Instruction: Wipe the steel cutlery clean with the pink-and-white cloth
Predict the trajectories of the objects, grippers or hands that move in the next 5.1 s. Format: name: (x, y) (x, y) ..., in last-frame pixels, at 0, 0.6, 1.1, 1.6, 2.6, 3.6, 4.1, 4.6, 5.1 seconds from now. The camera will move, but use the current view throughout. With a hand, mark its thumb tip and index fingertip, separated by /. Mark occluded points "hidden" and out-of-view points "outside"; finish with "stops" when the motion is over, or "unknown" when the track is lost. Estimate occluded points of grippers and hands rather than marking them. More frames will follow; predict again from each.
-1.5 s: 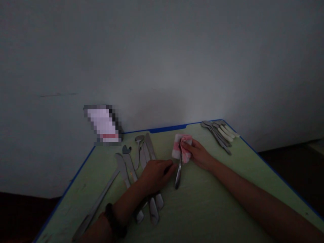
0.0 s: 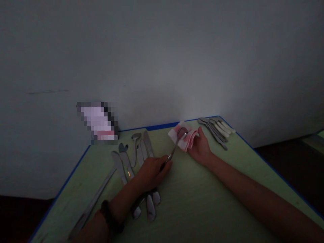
pink-and-white cloth: (184, 137) (187, 127) (176, 131) (179, 136) (177, 137) (177, 137) (177, 140) (185, 136) (177, 142)
left hand: (171, 163)/(166, 170) (168, 157)/(172, 158) (168, 160)/(169, 164) (168, 165)/(166, 171) (173, 166)/(168, 173) (169, 159)/(166, 165) (171, 162)/(168, 166) (169, 161)/(163, 175) (169, 161)/(163, 174)
right hand: (197, 125)/(186, 127) (188, 132)/(184, 125) (184, 135)/(182, 127) (179, 141)/(179, 138) (178, 139)/(178, 137) (187, 133)/(181, 133) (179, 140)/(177, 139) (188, 134)/(182, 135) (179, 139)/(176, 141)

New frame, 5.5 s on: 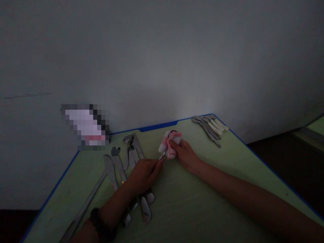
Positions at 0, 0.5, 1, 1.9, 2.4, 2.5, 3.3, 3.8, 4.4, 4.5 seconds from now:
pink-and-white cloth: (170, 144) (174, 140) (178, 136) (178, 134) (177, 138) (175, 138) (177, 137) (172, 142) (175, 138) (175, 138)
steel spoon: (164, 153) (165, 152) (168, 150) (168, 149) (165, 147) (165, 152) (174, 151) (169, 145) (170, 150) (170, 151)
left hand: (164, 163)/(157, 176) (162, 163)/(154, 178) (161, 166)/(159, 176) (160, 163)/(162, 165) (155, 162)/(157, 166) (161, 164)/(158, 170) (171, 174)/(167, 171) (166, 165)/(164, 169) (166, 171)/(160, 179) (166, 171)/(160, 179)

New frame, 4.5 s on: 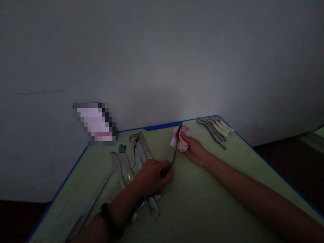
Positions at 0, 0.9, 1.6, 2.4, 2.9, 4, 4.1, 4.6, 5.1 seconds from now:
steel spoon: (176, 150) (176, 150) (176, 151) (169, 143) stops
left hand: (172, 170)/(165, 177) (171, 172)/(165, 179) (171, 172)/(165, 178) (161, 153)/(163, 162) stops

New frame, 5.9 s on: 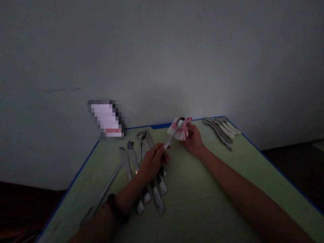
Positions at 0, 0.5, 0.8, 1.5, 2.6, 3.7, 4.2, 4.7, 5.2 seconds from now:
pink-and-white cloth: (181, 129) (179, 131) (177, 130) (176, 131) (175, 135) (180, 131) (177, 135) (185, 128) (183, 129)
left hand: (165, 148)/(169, 149) (168, 149)/(171, 148) (168, 149)/(170, 149) (168, 148)/(170, 146) (167, 148)/(170, 140) (167, 149)/(171, 142) (167, 150)/(172, 147) (169, 151)/(171, 144) (172, 154)/(175, 151)
right hand: (186, 123)/(181, 123) (185, 124)/(181, 124) (184, 124)/(180, 123) (183, 125)/(179, 123) (181, 126)/(175, 131) (182, 126)/(180, 127) (177, 133)/(176, 131) (188, 122)/(186, 123) (188, 123)/(185, 124)

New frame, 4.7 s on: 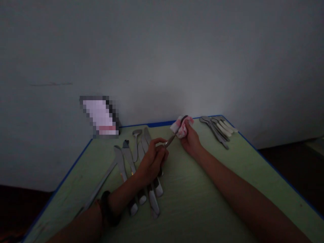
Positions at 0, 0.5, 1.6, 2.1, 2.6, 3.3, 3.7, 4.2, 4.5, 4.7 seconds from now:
left hand: (165, 149)/(167, 142) (168, 152)/(171, 150) (170, 155)/(174, 150) (171, 157)/(176, 154) (173, 159)/(171, 164) (171, 158)/(166, 166) (172, 159)/(168, 167) (166, 151)/(167, 145) (172, 155)/(170, 147) (167, 149)/(166, 148)
right hand: (185, 121)/(183, 121) (185, 121)/(182, 122) (181, 124)/(177, 125) (177, 128)/(177, 127) (180, 124)/(178, 125) (183, 122)/(179, 124) (183, 122)/(181, 124) (182, 122)/(179, 124) (181, 122)/(177, 125) (179, 124)/(176, 128)

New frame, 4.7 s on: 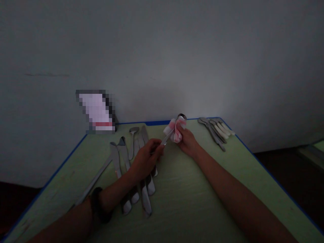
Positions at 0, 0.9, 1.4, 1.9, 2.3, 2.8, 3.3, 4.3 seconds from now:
pink-and-white cloth: (175, 130) (177, 128) (177, 129) (175, 130) (175, 131) (177, 136) (187, 149) (179, 149)
steel spoon: (171, 133) (165, 134) (172, 137) (172, 135) (173, 133) (172, 131) (175, 147) (174, 147)
left hand: (164, 148)/(164, 148) (154, 139)/(155, 147) (166, 151)/(165, 165) (168, 153)/(165, 166) (166, 149)/(167, 159) (156, 139)/(156, 146) (161, 146)/(163, 154) (164, 148)/(164, 153)
right hand: (178, 124)/(174, 127) (179, 124)/(178, 123) (180, 127)/(179, 125) (176, 126)/(174, 128) (176, 127)/(173, 128) (174, 136)/(173, 139) (186, 154)/(185, 155) (178, 152)/(182, 152)

